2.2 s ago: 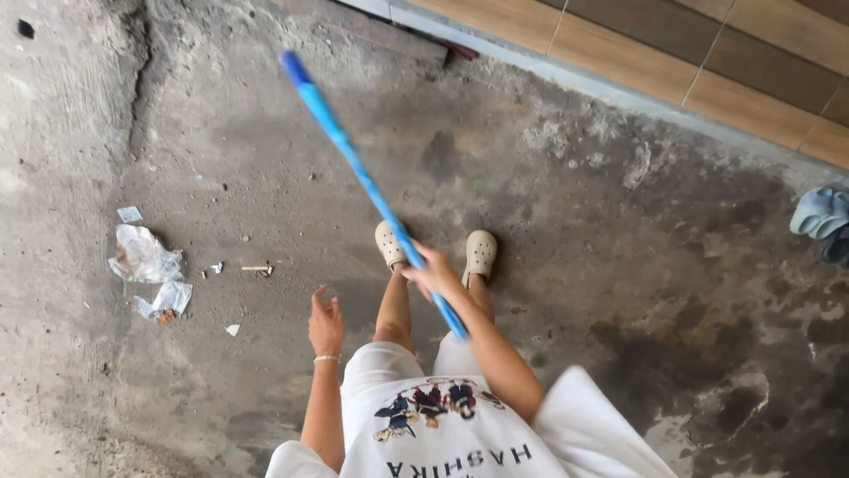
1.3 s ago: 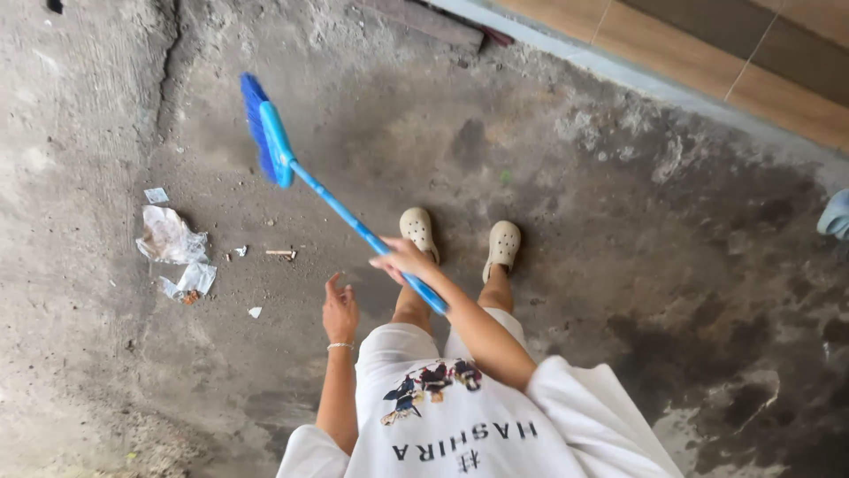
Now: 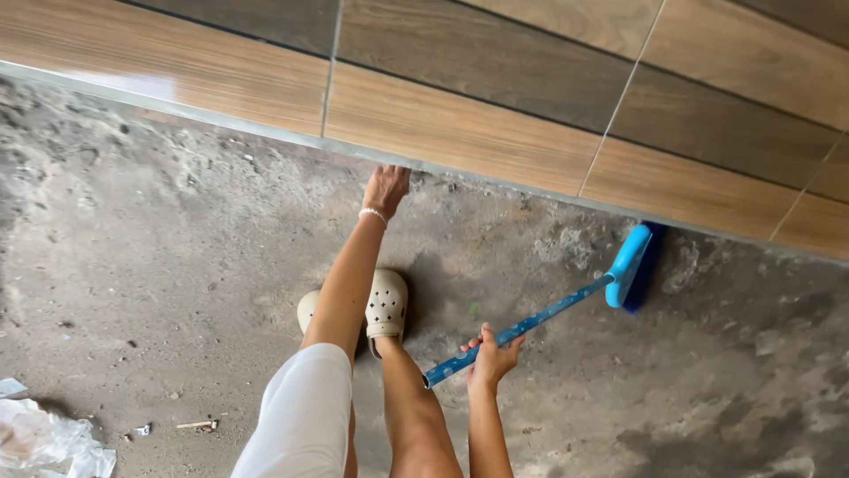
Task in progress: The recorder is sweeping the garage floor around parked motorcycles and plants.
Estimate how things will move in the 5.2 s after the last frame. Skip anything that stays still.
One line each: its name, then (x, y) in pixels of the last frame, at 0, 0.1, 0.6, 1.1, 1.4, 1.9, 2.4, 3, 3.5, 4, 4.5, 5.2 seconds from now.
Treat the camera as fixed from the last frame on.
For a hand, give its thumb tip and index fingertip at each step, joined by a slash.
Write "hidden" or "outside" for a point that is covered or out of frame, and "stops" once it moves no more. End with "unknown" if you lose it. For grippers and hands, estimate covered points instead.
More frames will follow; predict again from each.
blue broom: (564, 303) (564, 307) (595, 322) (395, 316) (504, 409) (340, 357) (198, 304) (368, 325) (25, 393) (91, 282) outside outside
worn wooden plank: (285, 143) (298, 150) (275, 168) outside outside outside outside outside outside outside outside outside
short dark red stick: (424, 161) (424, 161) (424, 161) (424, 161) (424, 161) (283, 188) (251, 190) (52, 261) stops
left hand: (399, 183)/(404, 166) (404, 180)/(408, 163) (360, 235)/(380, 205) outside outside outside outside outside outside outside outside outside
right hand: (485, 327)/(524, 328) (486, 330)/(527, 333) (538, 359)/(547, 357) (358, 392)/(369, 388) outside outside/(375, 436) (185, 363)/(188, 368) (345, 371)/(347, 382) outside (92, 319)/(90, 326) outside/(23, 327) outside

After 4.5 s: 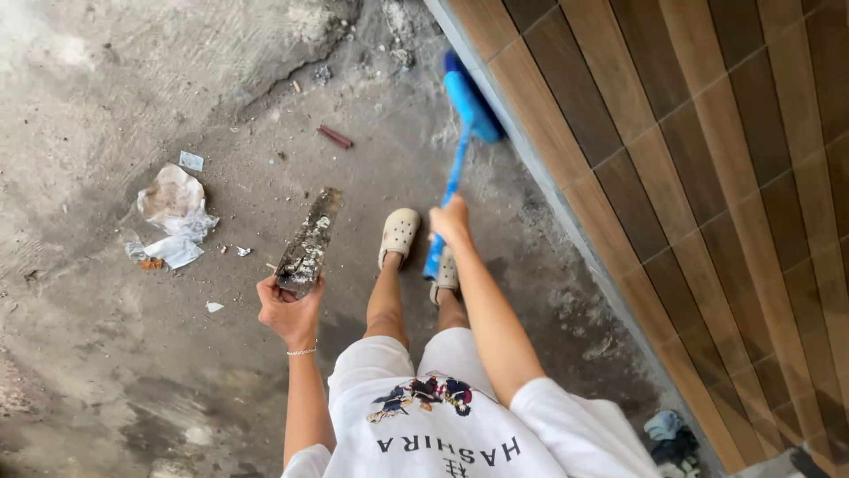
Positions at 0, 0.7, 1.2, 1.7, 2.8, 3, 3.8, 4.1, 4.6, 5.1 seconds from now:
blue broom: (458, 162) (367, 152) (516, 244) (395, 114) (549, 272) (466, 223) (498, 212) (495, 204) (485, 190) (467, 116)
worn wooden plank: (309, 243) (282, 246) (293, 248) (316, 237) (304, 228) (313, 223) (400, 66) outside (361, 21) outside
left hand: (319, 271)/(282, 278) (294, 276)/(255, 286) (305, 279)/(268, 283) (322, 274)/(285, 280) (313, 266)/(274, 273) (317, 259)/(280, 267) (406, 73)/(367, 64) outside (383, 31)/(345, 4) outside
right hand: (436, 210)/(443, 200) (402, 249)/(408, 210) (499, 257)/(503, 260) (381, 157)/(387, 154) (523, 293)/(527, 297) (448, 252)/(454, 254) (488, 271)/(492, 264) (484, 262)/(489, 247) (493, 258)/(501, 230) (509, 182)/(506, 151)

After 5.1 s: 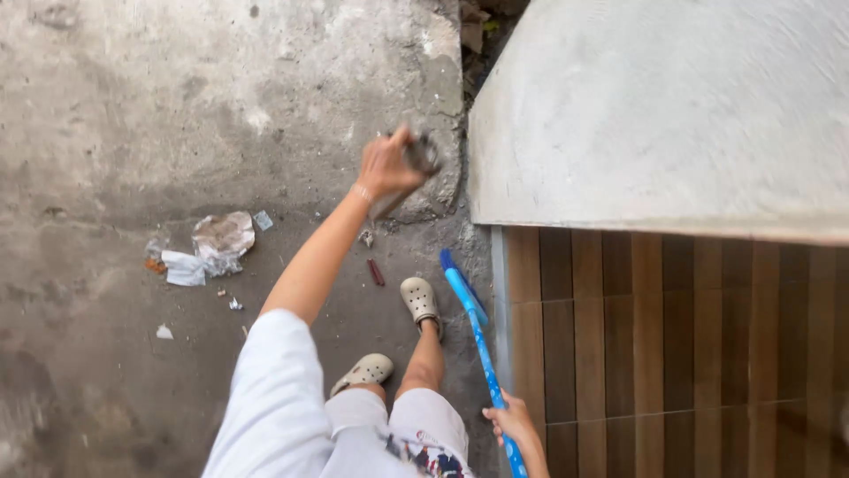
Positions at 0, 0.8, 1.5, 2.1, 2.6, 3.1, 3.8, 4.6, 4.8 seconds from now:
blue broom: (480, 343) (494, 310) (472, 276) (372, 443) (401, 471) outside (376, 390) (427, 369) (431, 323)
short dark red stick: (375, 272) (375, 272) (375, 272) (375, 272) (375, 272) (375, 272) (346, 246) (342, 190) (342, 190)
right hand: (485, 409)/(493, 383) (505, 374)/(504, 359) (502, 318)/(514, 320) (431, 458)/(425, 444) (440, 458)/(432, 448) outside/(410, 469) (440, 395)/(421, 377) (491, 365)/(470, 345) (478, 317)/(472, 309)

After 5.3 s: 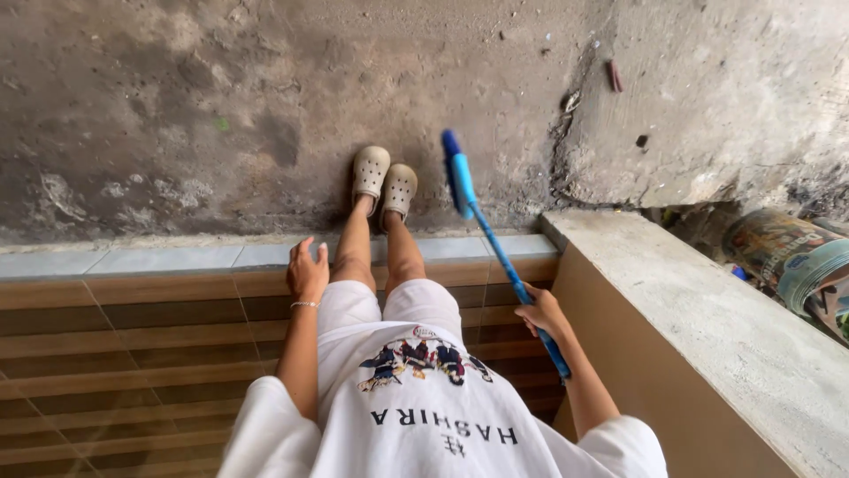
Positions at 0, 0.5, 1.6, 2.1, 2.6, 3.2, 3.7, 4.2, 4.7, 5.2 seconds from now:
blue broom: (488, 232) (590, 163) (427, 48) (132, 61) outside outside outside outside outside (390, 21)
left hand: (320, 243)/(306, 237) (269, 254)/(264, 256) (190, 242)/(152, 231) (177, 231)/(136, 220) (200, 187)/(165, 174) (122, 61)/(71, 36) (154, 35)/(109, 6) outside outside outside
right hand: (521, 310)/(523, 280) (560, 232)/(562, 236) (433, 128)/(440, 117) (211, 112)/(212, 97) (446, 48)/(459, 32) outside (411, 8)/outside (333, 34)/(339, 20) (406, 46)/(410, 32) (402, 96)/(410, 99)

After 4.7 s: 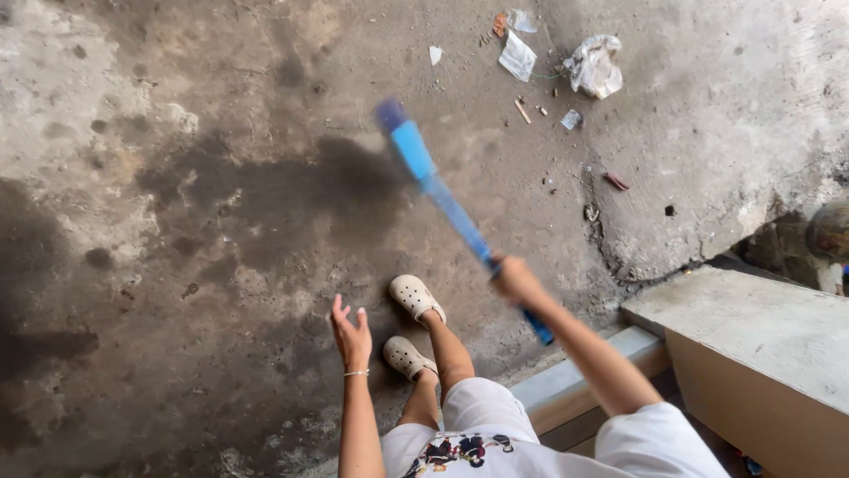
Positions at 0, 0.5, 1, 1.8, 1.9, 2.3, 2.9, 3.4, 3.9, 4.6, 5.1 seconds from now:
blue broom: (451, 210) (458, 249) (423, 273) (563, 234) (481, 262) (421, 295) (475, 262) (274, 267) (211, 255) (301, 129) (344, 129)
left hand: (360, 310)/(334, 295) (328, 315)/(302, 299) (365, 314)/(343, 297) (342, 328)/(316, 315) (355, 312)/(331, 296) (316, 296)/(288, 279) (349, 301)/(327, 291) (307, 273)/(329, 273) (228, 246)/(254, 242) (204, 194)/(223, 194) (174, 218)/(183, 222)
right hand: (496, 282)/(492, 269) (487, 295)/(493, 293) (475, 340)/(468, 321) (559, 307)/(563, 296) (512, 337)/(509, 319) (458, 346)/(455, 323) (506, 333)/(510, 319) (360, 320)/(361, 309) (281, 276)/(291, 271) (353, 195)/(353, 172) (379, 164)/(386, 164)

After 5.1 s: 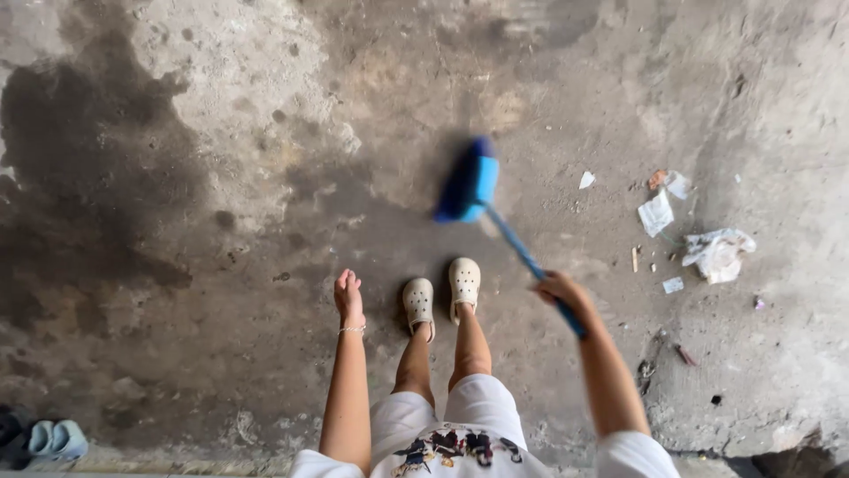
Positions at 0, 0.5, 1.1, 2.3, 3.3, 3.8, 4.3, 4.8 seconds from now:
blue broom: (509, 236) (492, 248) (617, 265) (647, 185) (627, 105) (359, 48) (702, 97) outside
white plastic wrapper: (655, 212) (707, 216) stops
small white paper scrap: (586, 179) (664, 194) stops
left hand: (352, 264)/(350, 261) (403, 255)/(402, 252) (380, 257)/(381, 256) (385, 253)/(375, 251) (287, 128)/(294, 126) (359, 74)/(364, 76) (418, 15)/(422, 22) outside/(459, 2)
right hand: (526, 284)/(531, 286) (525, 322)/(522, 304) (612, 313)/(614, 318) (628, 249)/(632, 243) (601, 164)/(603, 168) (427, 81)/(440, 84) (739, 124)/(757, 146) (524, 31)/(527, 40)

